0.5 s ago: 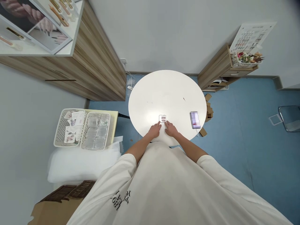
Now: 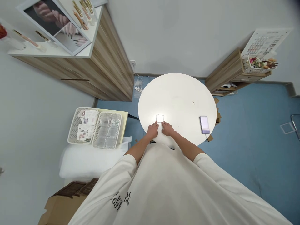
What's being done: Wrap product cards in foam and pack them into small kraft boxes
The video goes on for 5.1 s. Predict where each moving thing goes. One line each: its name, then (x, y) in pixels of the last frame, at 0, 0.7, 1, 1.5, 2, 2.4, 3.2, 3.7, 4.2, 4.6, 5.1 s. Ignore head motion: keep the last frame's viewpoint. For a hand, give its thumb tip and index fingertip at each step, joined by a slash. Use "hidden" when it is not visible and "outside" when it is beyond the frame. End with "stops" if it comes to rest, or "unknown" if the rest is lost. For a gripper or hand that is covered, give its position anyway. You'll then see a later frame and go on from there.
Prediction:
small clear product card case: (160, 118) (154, 116) stops
white foam sheet: (93, 160) (93, 160) (93, 160) (93, 160) (93, 160) (93, 160) (93, 160) (93, 160) (93, 161) (93, 161) (91, 166)
left hand: (156, 131)/(159, 127) (150, 131)/(152, 127) (151, 136)/(153, 129) (157, 150)/(156, 143) (141, 161)/(139, 153) (119, 171)/(117, 164) (111, 176)/(112, 169) (106, 176)/(105, 167) (106, 175)/(106, 165) (104, 174)/(104, 165) (106, 177)/(108, 170)
right hand: (163, 130)/(162, 122) (158, 131)/(158, 122) (160, 137)/(159, 128) (169, 150)/(167, 141) (156, 157)/(154, 149) (131, 167)/(130, 160) (118, 171)/(119, 165) (116, 173)/(116, 167) (115, 174)/(116, 168) (116, 174)/(116, 169) (104, 172)/(105, 168)

